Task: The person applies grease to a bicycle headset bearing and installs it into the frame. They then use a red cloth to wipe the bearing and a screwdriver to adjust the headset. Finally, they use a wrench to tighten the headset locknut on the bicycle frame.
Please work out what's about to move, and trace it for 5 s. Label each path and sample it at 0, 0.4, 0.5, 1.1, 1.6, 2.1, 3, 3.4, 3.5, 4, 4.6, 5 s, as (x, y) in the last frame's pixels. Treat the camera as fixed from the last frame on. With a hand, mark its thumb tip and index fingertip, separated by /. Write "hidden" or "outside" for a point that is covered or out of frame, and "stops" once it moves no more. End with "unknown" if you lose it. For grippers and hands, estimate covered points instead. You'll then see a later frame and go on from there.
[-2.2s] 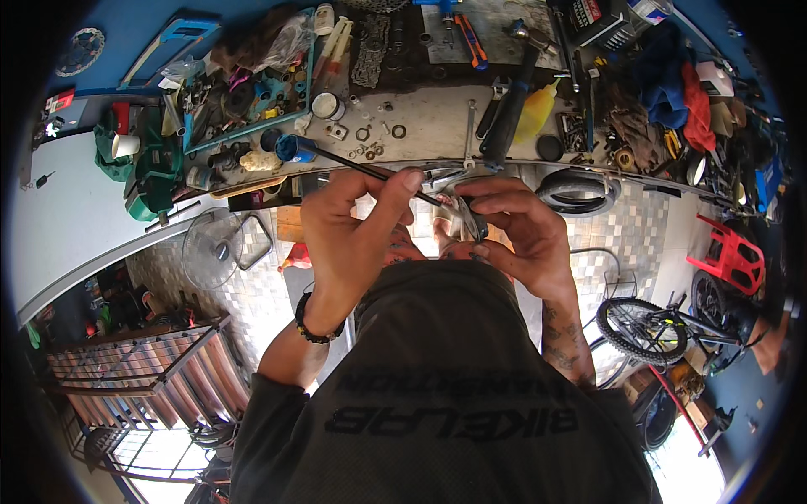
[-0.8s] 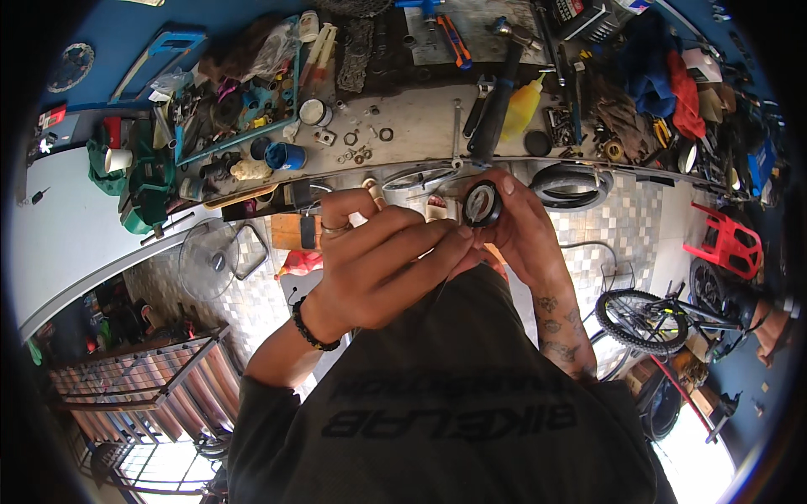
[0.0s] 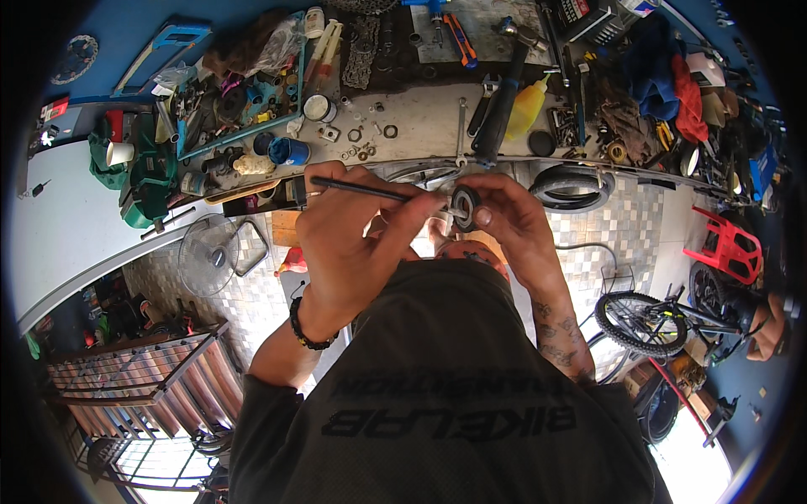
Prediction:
thin black-handled grease brush: (385, 194) (411, 227) (415, 248) (424, 280) (257, 104) (282, 90) (365, 174) (372, 184) (376, 184) (389, 177) (380, 167) (370, 175)
round black bearing cup with silver center: (464, 208) (467, 212) (469, 212) (483, 201) (472, 187) (478, 184) (478, 191) stops
left hand: (441, 211)/(418, 203) (445, 226)/(432, 214) (449, 238)/(441, 222) (450, 258)/(454, 249) (283, 104)/(284, 102) (303, 92)/(303, 93) (383, 175)/(386, 174) (393, 186)/(397, 181) (402, 188)/(405, 182) (421, 181)/(423, 163) (413, 168)/(412, 152) (404, 169)/(399, 162)
right hand: (473, 213)/(462, 182) (475, 210)/(462, 185) (478, 205)/(463, 185) (507, 179)/(469, 180) (481, 200)/(471, 158) (483, 218)/(488, 156) (478, 228)/(490, 163) (481, 231)/(492, 164) stops

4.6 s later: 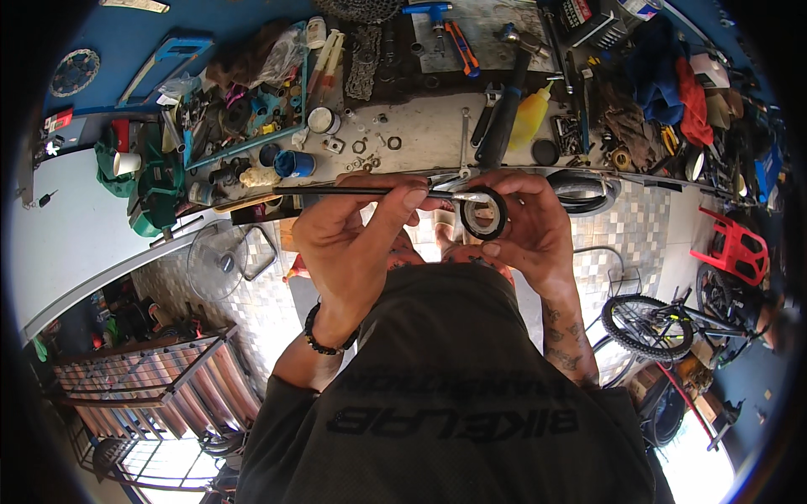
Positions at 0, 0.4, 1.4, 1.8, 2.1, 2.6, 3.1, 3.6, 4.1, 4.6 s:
thin black-handled grease brush: (380, 192) (370, 198) (363, 205) (301, 115) (335, 117) (335, 117) (335, 117) (335, 117) (335, 117) hidden
round black bearing cup with silver center: (483, 213) (482, 212) (479, 211) (481, 210) (495, 207) (483, 215) (485, 220) (485, 221) (463, 242) (433, 250)
left hand: (412, 191)/(411, 174) (404, 192)/(399, 183) (376, 189)/(371, 201) (314, 112)/(306, 108) (416, 205)/(420, 187) (457, 227)/(454, 224) (455, 217)/(456, 226) (427, 205)/(449, 213) (444, 235)/(472, 226) (416, 252)/(433, 235)
right hand: (483, 248)/(495, 185) (481, 247)/(495, 186) (478, 245)/(493, 183) (471, 246)/(484, 168) (477, 232)/(504, 174) (473, 233)/(488, 184) (474, 238)/(486, 190) (472, 246)/(482, 195) (457, 263)/(459, 219) (432, 278)/(420, 237)

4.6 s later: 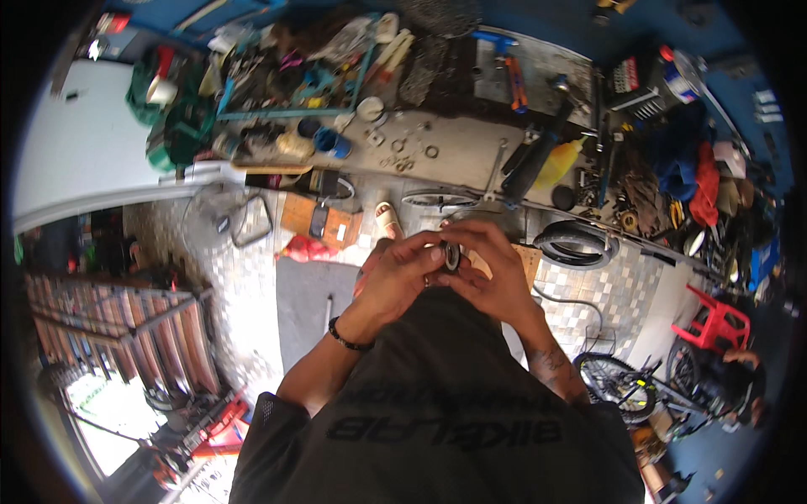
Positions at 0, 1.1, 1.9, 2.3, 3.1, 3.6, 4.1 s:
round black bearing cup with silver center: (451, 256) (300, 352) hidden hidden (317, 476) (319, 450) (320, 446)
left hand: (436, 254)/(454, 243) (304, 375)/(316, 357) (309, 434)/(309, 424) (314, 427)/(321, 418) (322, 410)/(322, 405) stops
right hand: (443, 282)/(445, 240) (307, 370)/(298, 347) (199, 481)/(196, 476) (256, 480)/(254, 479) (309, 472)/(323, 478) (309, 446)/(324, 450) (310, 443)/(325, 444)

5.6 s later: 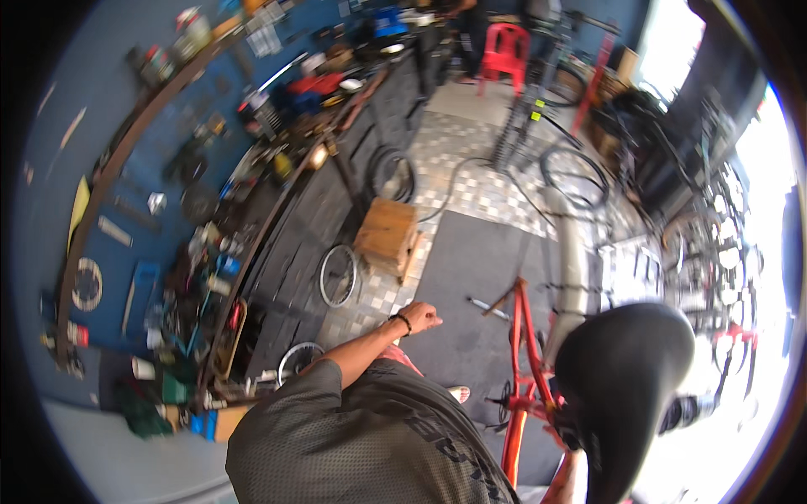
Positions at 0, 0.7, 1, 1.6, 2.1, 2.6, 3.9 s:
small dark metal ring nut: hidden hidden (263, 220) (289, 211) (264, 219) (256, 220) (430, 259)
left hand: (436, 322)/(430, 321) (266, 229)/(263, 227) (269, 219)/(264, 216) (282, 214)/(276, 204) (231, 240)/(228, 237) (223, 243)/(220, 242) (310, 104)/(308, 97)
right hand: (542, 402)/(551, 401) (455, 376)/(461, 383) (436, 337)/(444, 344) (294, 212)/(295, 215) (267, 225)/(265, 213) (257, 226)/(257, 215) (431, 254)/(437, 257)

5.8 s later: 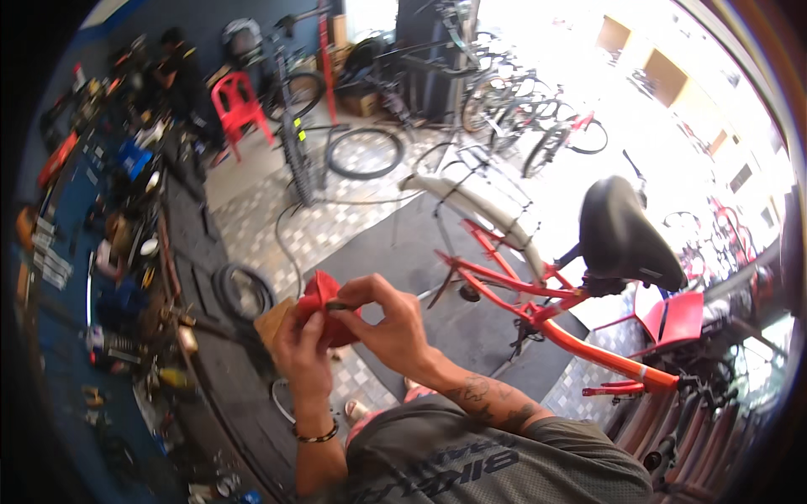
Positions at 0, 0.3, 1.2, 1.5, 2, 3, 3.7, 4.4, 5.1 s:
small dark metal ring nut: (335, 306) (358, 296) (411, 297) (418, 285) (407, 282) (397, 285) (385, 288) (482, 297) (352, 326)
red cloth: (322, 312) (346, 311) (403, 313) (417, 317) (403, 317) (400, 323) (366, 308) (445, 204) (430, 214)
left hand: (316, 315)/(313, 306) (326, 309)/(327, 297) (392, 306)/(392, 288) (401, 299)/(399, 285) (389, 298)/(387, 283) (381, 302)/(379, 290) (370, 303)/(367, 290) (519, 90)/(519, 95) (214, 466)/(199, 475)
right hand: (338, 311)/(341, 294) (360, 306)/(367, 285) (417, 299)/(423, 286) (417, 286)/(430, 271) (408, 285)/(413, 260) (403, 287)/(401, 266) (390, 291)/(387, 279) (487, 299)/(491, 290) (351, 329)/(350, 316)

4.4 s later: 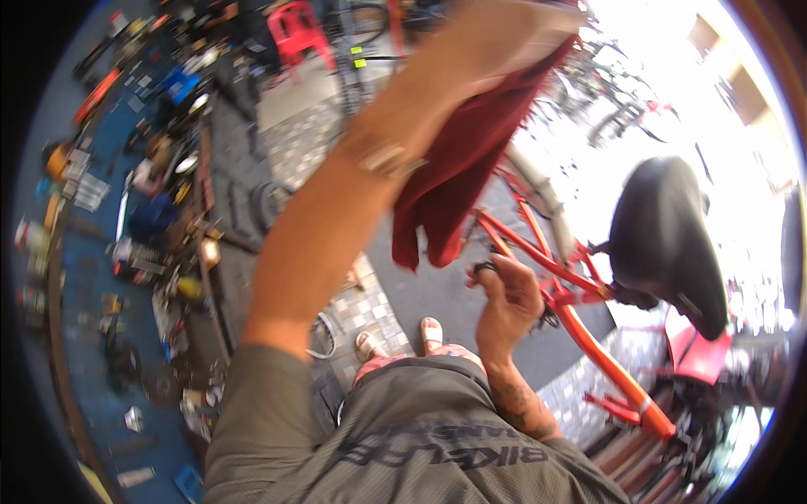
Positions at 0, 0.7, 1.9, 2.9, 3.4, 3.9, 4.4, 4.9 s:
thin black-handled grease brush: hidden hidden (145, 292) (152, 268) stops
small dark metal ring nut: (484, 267) (356, 265) (187, 258) (193, 246) stops
red cloth: (469, 151) (452, 160) stops
left hand: (556, 20)/(559, 29) (207, 378)/(192, 384) (141, 291)/(145, 291) (144, 267)/(151, 269) stops
right hand: (489, 271)/(498, 262) (354, 268)/(358, 254) (193, 267)/(182, 252) (201, 255)/(190, 238) (204, 256)/(192, 238) (204, 253)/(191, 225) stops

